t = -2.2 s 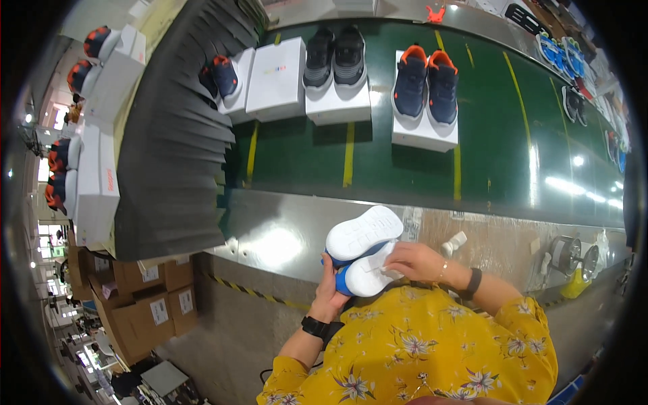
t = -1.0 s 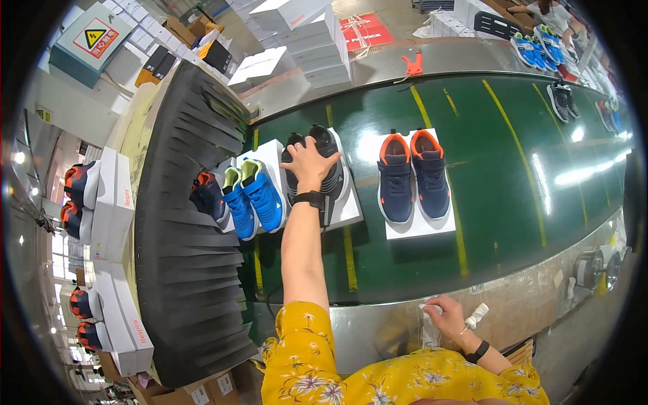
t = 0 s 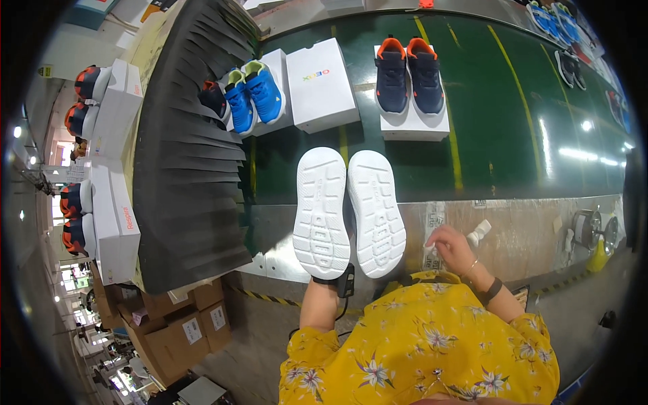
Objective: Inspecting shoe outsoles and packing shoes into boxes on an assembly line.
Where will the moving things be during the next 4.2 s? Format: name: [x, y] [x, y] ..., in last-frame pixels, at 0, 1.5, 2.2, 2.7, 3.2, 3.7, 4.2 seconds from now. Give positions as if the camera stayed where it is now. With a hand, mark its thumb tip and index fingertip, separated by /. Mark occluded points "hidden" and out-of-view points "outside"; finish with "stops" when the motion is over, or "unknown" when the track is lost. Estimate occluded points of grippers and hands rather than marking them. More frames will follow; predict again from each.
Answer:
black sneaker with white sole: [321, 213] [376, 255] [366, 229] hidden hidden hidden [374, 220]
black sneaker with white sole: [377, 213] [413, 273] [395, 231] hidden hidden hidden [432, 231]
small white wiping cloth: [428, 246] [401, 228] [461, 202] [605, 237] [596, 229] [597, 227] [588, 201]
left hand: [340, 214]/[325, 195] [374, 259]/[381, 247] [349, 228]/[354, 214] [389, 235]/[379, 219] [396, 219]/[379, 208] [441, 190]/[426, 171] [414, 207]/[395, 191]
right hand: [439, 244]/[432, 243] [401, 225]/[398, 221] [463, 197]/[463, 193] [603, 236]/[606, 235] [597, 229]/[597, 230] [597, 226]/[597, 227] [588, 206]/[589, 205]

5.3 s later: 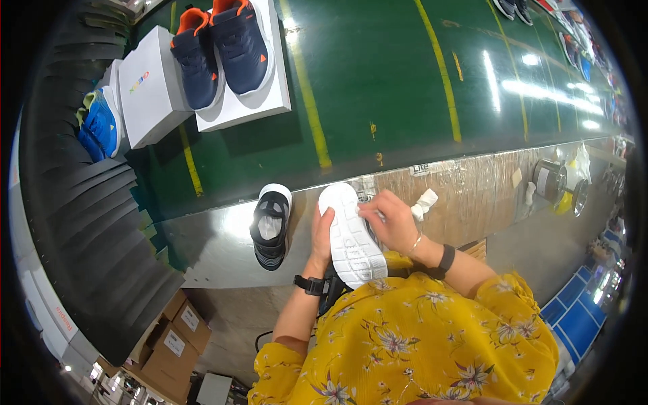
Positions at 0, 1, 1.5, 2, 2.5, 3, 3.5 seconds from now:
black sneaker with white sole: [270, 227] [270, 227] [270, 227] [270, 227] [270, 227] [270, 227] [267, 210]
black sneaker with white sole: [351, 236] [359, 232] [357, 231] [357, 229] [358, 230] [345, 227] [320, 216]
small white wiping cloth: [361, 210] [359, 199] [364, 205] [355, 179] [357, 185] [392, 198] [386, 204]
left hand: [331, 209]/[339, 194] [343, 209]/[341, 193] [341, 209]/[341, 193] [339, 207]/[341, 192] [340, 205]/[341, 190] [340, 194]/[316, 177] [330, 223]/[305, 194]
right hand: [363, 210]/[362, 205] [364, 202]/[361, 198] [369, 203]/[367, 200] [361, 186]/[360, 183] [361, 188]/[362, 186] [390, 199]/[391, 195] [386, 206]/[388, 202]

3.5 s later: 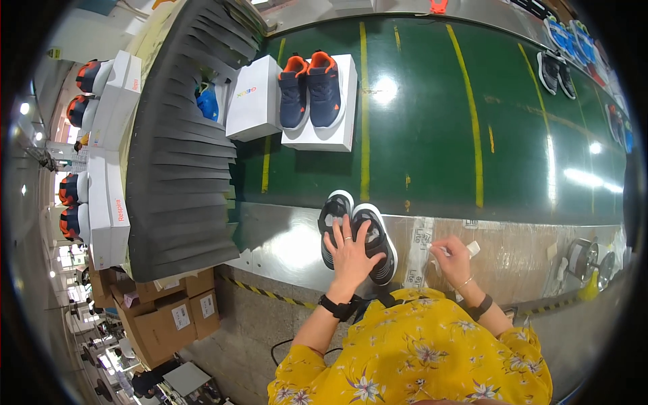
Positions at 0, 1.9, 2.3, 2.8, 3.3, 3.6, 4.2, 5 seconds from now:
black sneaker with white sole: [334, 225] [220, 95] stops
black sneaker with white sole: [376, 243] [237, 95] stops
pair of navy and orange sneakers: [309, 91] [309, 91] [298, 95] [329, 195] [385, 264] [392, 267] [399, 263] [394, 267]
small white wiping cloth: [432, 248] [414, 208] [424, 211] [426, 223] [427, 229] [408, 243] [418, 243] [421, 230]
left hand: [382, 254]/[370, 221] [318, 79]/[296, 58] [320, 90]/[301, 78] [312, 162]/[333, 145] [370, 243]/[384, 226] [379, 251]/[390, 233] [384, 249]/[397, 232] [379, 257]/[392, 241]
right hand: [432, 249]/[435, 246] [416, 207]/[418, 206] [424, 211]/[426, 210] [428, 224]/[431, 222] [430, 232]/[431, 225] [412, 247]/[410, 241] [419, 249]/[418, 246] [424, 232]/[424, 230]

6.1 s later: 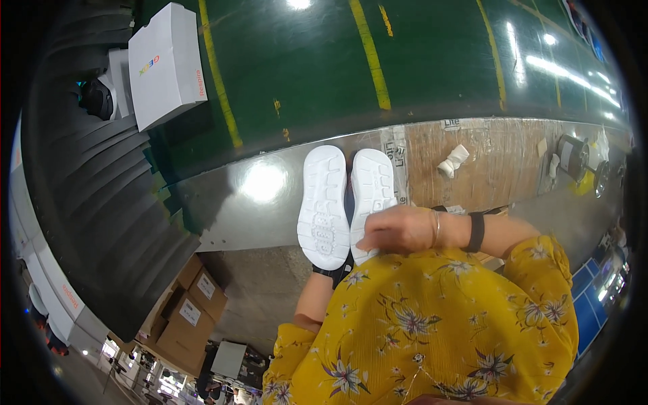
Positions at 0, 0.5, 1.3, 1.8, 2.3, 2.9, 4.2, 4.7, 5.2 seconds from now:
pair of navy and orange sneakers: [347, 207] [352, 204] [328, 192] [117, 90] [109, 98] stops
small navy and orange sneaker: [58, 343] [58, 343] [58, 343] [58, 343] [58, 343] [58, 343] [62, 316] [81, 357] [100, 355]
white shoe box: [61, 294] [61, 294] [61, 294] [61, 294] [61, 294] [61, 294] [75, 290] [89, 326] [90, 245]
small white wiping cloth: [361, 246] [352, 207] [393, 166] [389, 158] [370, 131] [365, 147] [387, 162] [392, 161] [401, 166]
left hand: [316, 223]/[324, 208] [336, 211]/[338, 190] [294, 176]/[304, 151] [135, 73]/[113, 75] [52, 128]/[38, 132] [104, 352]/[108, 355] [85, 332]/[91, 323] [111, 366]/[110, 341] [134, 355]/[117, 313]
right hand: [379, 240]/[365, 244] [364, 210]/[354, 210] [398, 167]/[396, 165] [391, 158]/[391, 155] [376, 131]/[373, 127] [370, 146]/[368, 143] [387, 162]/[385, 158] [394, 158]/[394, 155] [404, 164]/[402, 160]

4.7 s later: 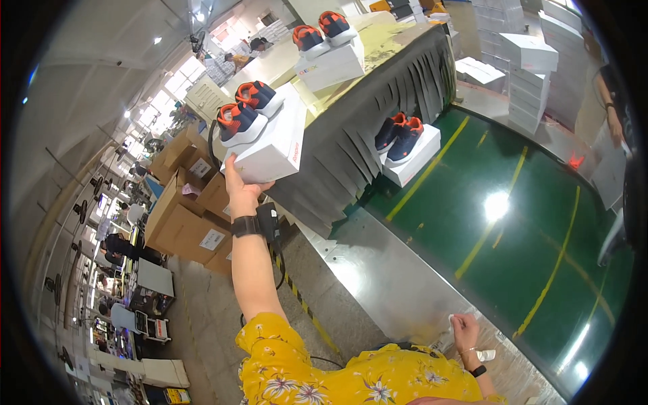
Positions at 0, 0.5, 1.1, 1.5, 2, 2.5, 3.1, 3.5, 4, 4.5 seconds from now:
small navy and orange sneaker: [259, 98] [357, 119] [486, 177] [493, 175] [483, 165] [457, 248] [460, 275] [438, 297] [446, 300] [446, 300]
small navy and orange sneaker: [241, 124] [326, 162] [470, 185] [480, 186] [474, 186] [434, 262] [434, 288] [434, 324] [435, 322] [493, 349]
white shoe box: [269, 142] [376, 164] [476, 200] [485, 192] stops
small white wiping cloth: [452, 319] [455, 323] [469, 329] [469, 314] [473, 318] [469, 325] [470, 334] [485, 350] hidden hidden
left hand: [229, 155]/[241, 158] [306, 189]/[319, 177] [453, 200]/[445, 201] [471, 187]/[485, 179] [468, 177]/[475, 170] [429, 231]/[437, 228] [433, 256]/[441, 257] [425, 306]/[433, 299] [418, 322]/[421, 311] [498, 309]/[497, 315]
right hand: [454, 319]/[456, 317] [457, 323]/[458, 321] [469, 330]/[471, 328] [471, 315]/[473, 314] [473, 320]/[476, 318] [469, 326]/[472, 324] [471, 337]/[473, 334] [488, 351]/[490, 350] unknown

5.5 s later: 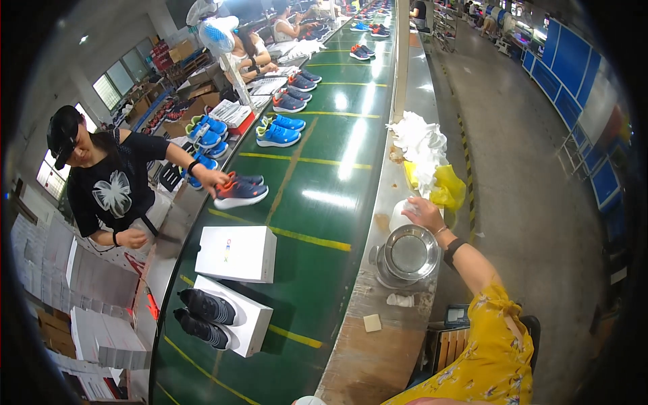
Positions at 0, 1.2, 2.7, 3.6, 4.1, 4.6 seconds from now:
small navy and orange sneaker: [309, 401] outside outside stops
small white wiping cloth: [408, 208] [402, 202] outside outside outside outside
left hand: [284, 398]/[304, 388] outside outside outside stops
right hand: [404, 212]/[411, 199] [404, 202]/[409, 189] outside outside outside outside

